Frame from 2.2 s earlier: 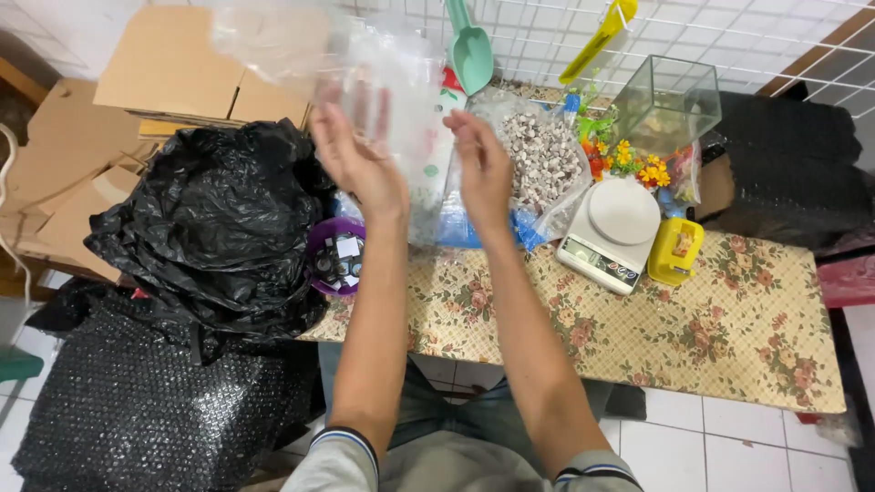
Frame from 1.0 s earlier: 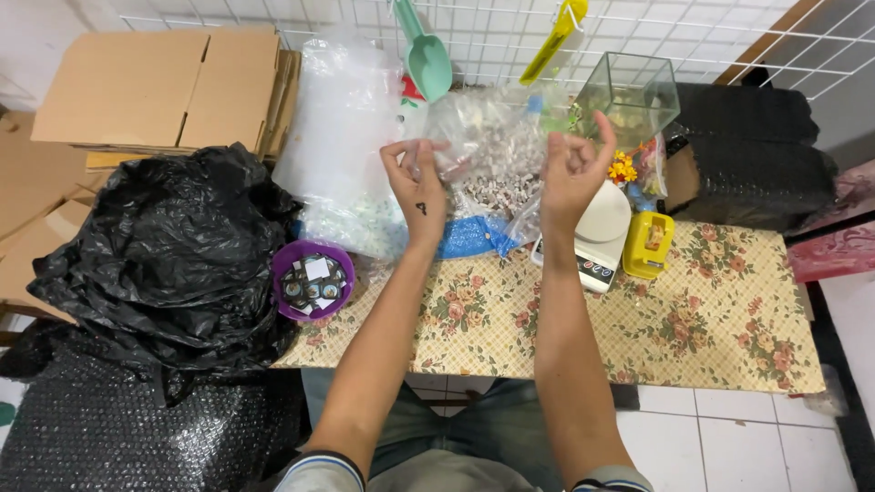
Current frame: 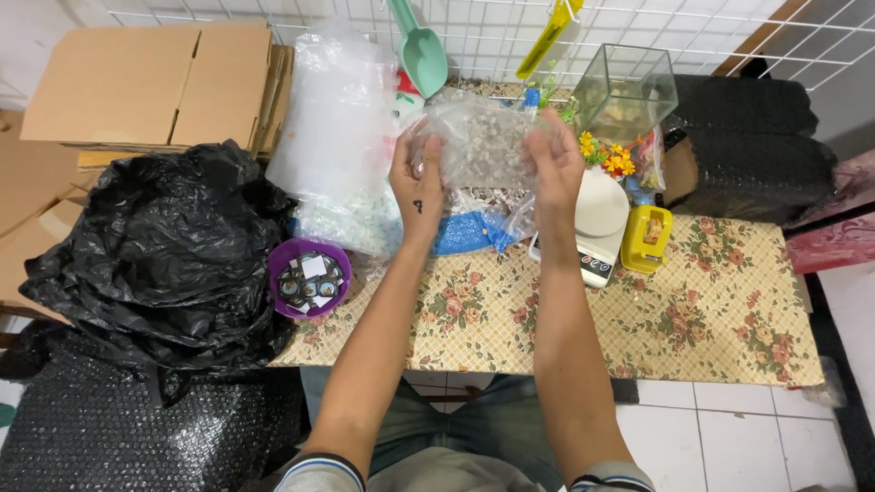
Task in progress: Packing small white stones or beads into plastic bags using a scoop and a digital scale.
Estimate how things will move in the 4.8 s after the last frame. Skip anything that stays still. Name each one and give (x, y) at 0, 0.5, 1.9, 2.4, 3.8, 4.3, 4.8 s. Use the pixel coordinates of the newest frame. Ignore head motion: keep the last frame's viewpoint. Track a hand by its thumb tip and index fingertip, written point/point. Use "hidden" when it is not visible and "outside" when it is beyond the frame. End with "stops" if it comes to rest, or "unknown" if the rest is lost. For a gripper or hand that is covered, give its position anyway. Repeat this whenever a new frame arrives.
small clear plastic bag: (481, 144) (487, 125) (482, 211) (443, 152) (463, 128) (452, 138) (477, 150)
left hand: (437, 138)/(428, 118) (429, 134)/(425, 132) (471, 155)/(470, 141) (382, 143)/(362, 139) (426, 143)/(427, 134) (409, 137)/(411, 130) (477, 180)/(472, 136)
right hand: (531, 130)/(540, 112) (548, 127)/(568, 115) (508, 135)/(508, 139) (484, 168)/(487, 159) (488, 149)/(495, 127) (440, 168)/(472, 144) (500, 141)/(494, 148)

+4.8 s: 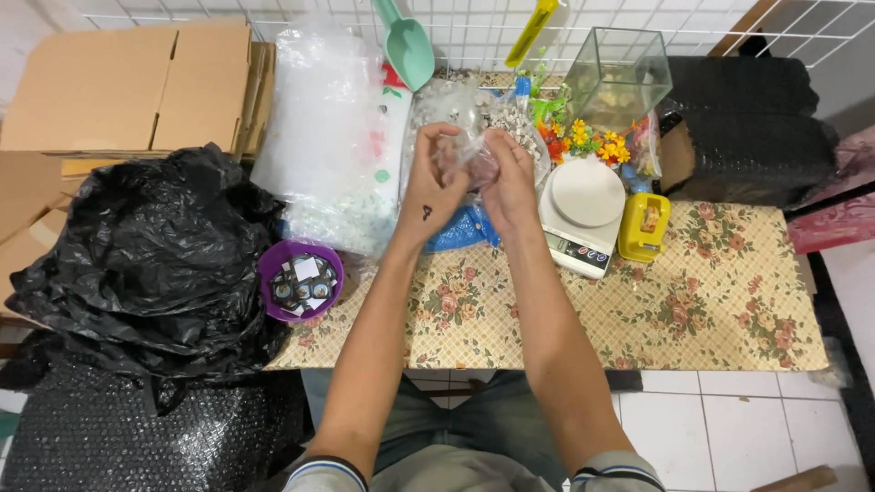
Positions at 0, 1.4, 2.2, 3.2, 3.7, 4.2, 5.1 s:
small clear plastic bag: (465, 144) (462, 155) (460, 158) (377, 112) (354, 102) (357, 110) (435, 137)
mint green plastic scoop: (406, 44) (406, 44) (406, 44) (406, 44) (384, 12) (385, 20) (562, 140)
left hand: (466, 174)/(458, 129) (455, 168)/(442, 141) (446, 164)/(459, 144) (375, 120)/(354, 94) (358, 106)/(331, 86) (366, 108)/(347, 88) (474, 147)/(426, 123)
right hand: (488, 133)/(482, 140) (488, 135)/(492, 121) (484, 142)/(472, 140) (441, 130)/(443, 130) (351, 5)/outside (358, 4)/outside (608, 105)/(626, 111)

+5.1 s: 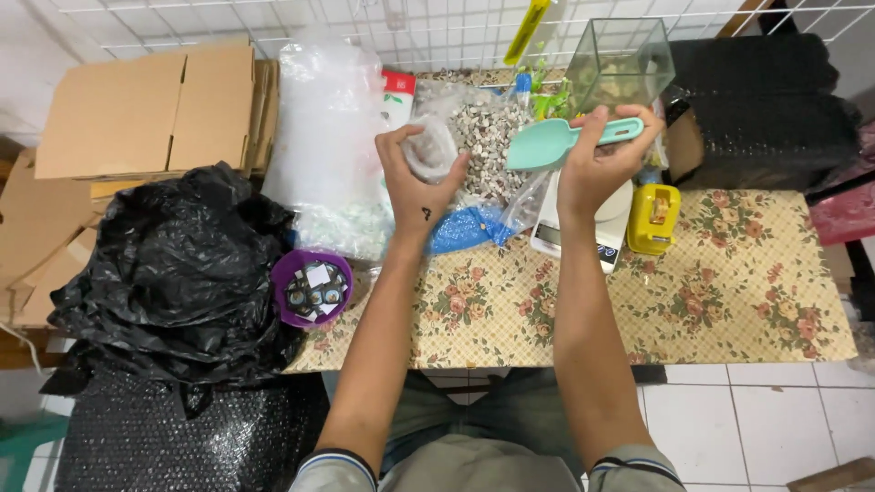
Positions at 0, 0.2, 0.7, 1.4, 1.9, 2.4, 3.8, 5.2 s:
small clear plastic bag: (431, 149) (437, 152) (447, 144) (452, 143) (457, 149) (432, 140) (453, 146) (435, 142)
mint green plastic scoop: (561, 141) (554, 149) (532, 144) (571, 127) (502, 132) (563, 133) (571, 124) (552, 132)
left hand: (470, 156)/(421, 135) (475, 165)/(428, 131) (468, 161)/(433, 118) (486, 166)/(434, 118) (489, 167)/(445, 120) (461, 149)/(416, 112) (482, 161)/(444, 119) (464, 148)/(421, 114)
right hand: (600, 108)/(618, 112) (594, 113)/(606, 118) (562, 115)/(577, 125) (628, 101)/(636, 114) (506, 103)/(534, 105) (602, 105)/(617, 112) (641, 108)/(636, 119) (584, 112)/(582, 123)

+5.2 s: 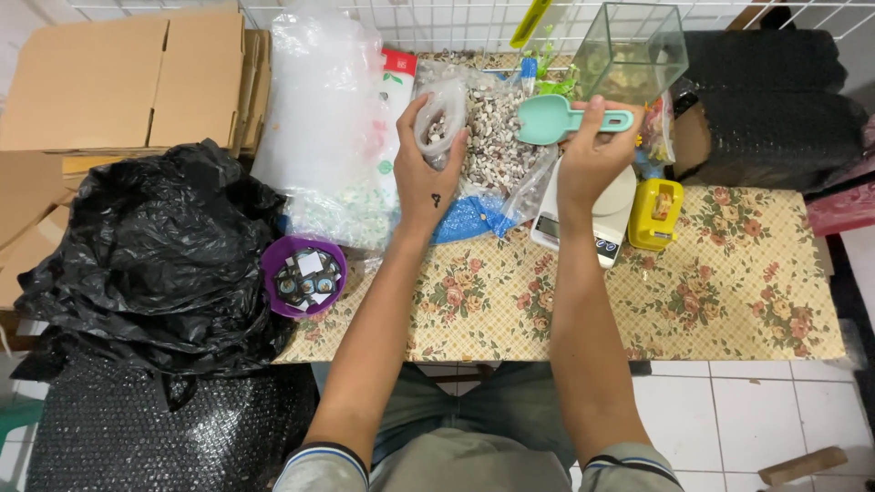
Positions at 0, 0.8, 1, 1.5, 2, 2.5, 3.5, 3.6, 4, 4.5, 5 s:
small clear plastic bag: (440, 123) (449, 125) (445, 121) (450, 131) (448, 125) (435, 124) (455, 126) (462, 130) (463, 141) (460, 137) (462, 129)
mint green plastic scoop: (561, 119) (545, 129) (557, 123) (516, 119) (509, 119) (542, 148) (563, 125) (572, 123) (532, 125) (494, 127) (563, 104)
left hand: (471, 131)/(427, 93) (476, 138)/(439, 94) (477, 142)/(420, 90) (477, 148)/(429, 93) (480, 146)/(427, 93) (457, 131)/(410, 91) (475, 148)/(445, 110) (483, 154)/(460, 110) (480, 154)/(468, 127) (479, 156)/(457, 135) (478, 146)/(469, 137)
right hand: (599, 98)/(595, 109) (601, 109)/(592, 118) (615, 105)/(605, 119) (561, 101)/(566, 110) (520, 132)/(533, 130) (581, 94)/(590, 116) (618, 106)/(611, 110) (638, 104)/(630, 108) (575, 95)/(591, 107) (489, 137)/(506, 103) (590, 101)/(598, 90)

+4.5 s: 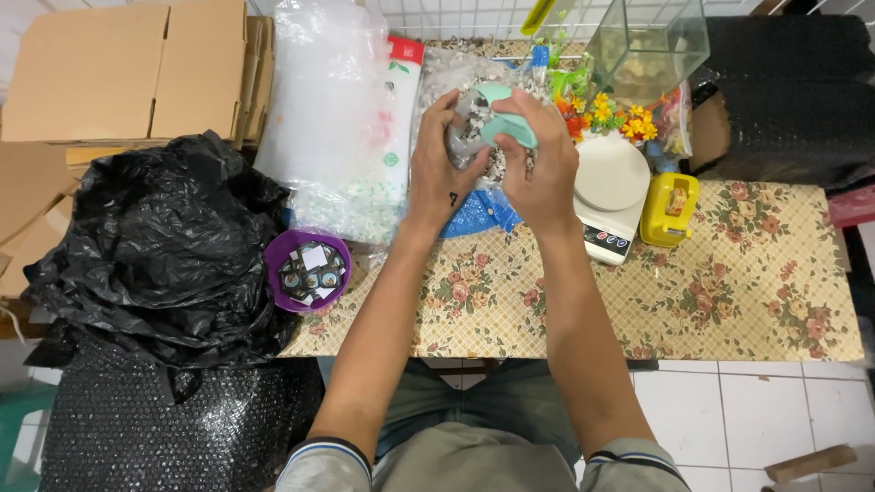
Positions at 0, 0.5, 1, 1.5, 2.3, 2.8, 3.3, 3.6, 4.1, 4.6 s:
small clear plastic bag: (468, 130) (470, 122) (468, 121) (469, 117) (469, 118) (465, 121) (468, 121) (459, 116) (450, 117) (458, 116)
mint green plastic scoop: (503, 120) (576, 96) (564, 101) (551, 110) (582, 104) (502, 116) (556, 116) (562, 136) (542, 137) (543, 141)
left hand: (487, 150)/(464, 128) (486, 139)/(477, 129) (482, 136)/(473, 122) (460, 131)/(458, 99) (443, 128)/(457, 116) (438, 130)/(449, 92) (446, 127)/(448, 92) (445, 122)/(438, 92) (423, 122)/(431, 94) (427, 124)/(445, 105)
right hand: (498, 131)/(516, 95) (605, 93)/(614, 82) (598, 94)/(600, 91) (596, 93)/(597, 93) (648, 101)/(659, 88) (520, 128)/(538, 99) (603, 91)/(617, 79) (612, 100)/(621, 100) (566, 113)/(593, 128) (549, 143)/(568, 141)

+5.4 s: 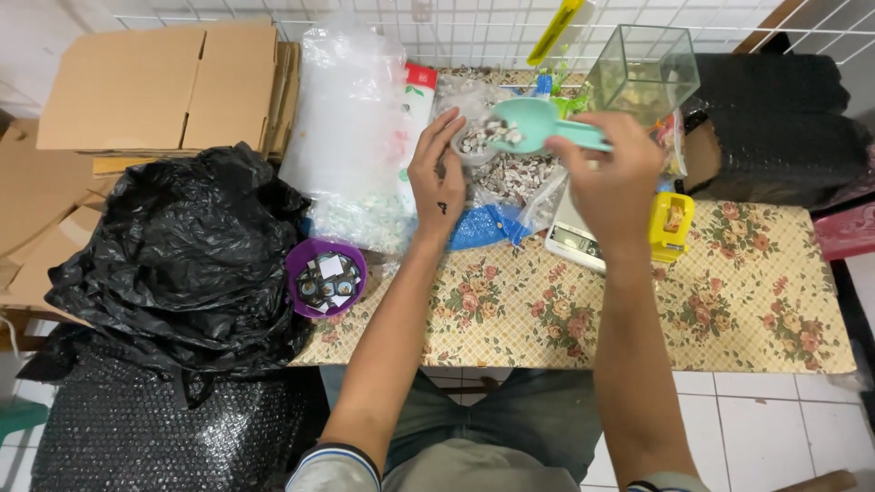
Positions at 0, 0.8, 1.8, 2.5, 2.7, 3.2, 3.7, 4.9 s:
small clear plastic bag: (474, 139) (474, 137) (483, 140) (490, 149) (488, 149) (489, 144) (470, 135) (479, 138)
mint green plastic scoop: (539, 126) (576, 153) (590, 142) (554, 136) (545, 136) (560, 113) (577, 145) (570, 139)
left hand: (445, 148)/(465, 117) (491, 152)/(480, 148) (504, 163)/(468, 105) (501, 165)/(492, 127) (502, 165)/(485, 148) (512, 159)/(475, 158) (479, 140)/(451, 161) (458, 137)/(464, 106)
right hand: (537, 138)/(564, 124) (581, 161)/(607, 147) (603, 152)/(623, 139) (558, 148)/(587, 125) (551, 145)/(571, 122) (572, 126)/(600, 105) (584, 151)/(610, 141) (584, 145)/(599, 136)

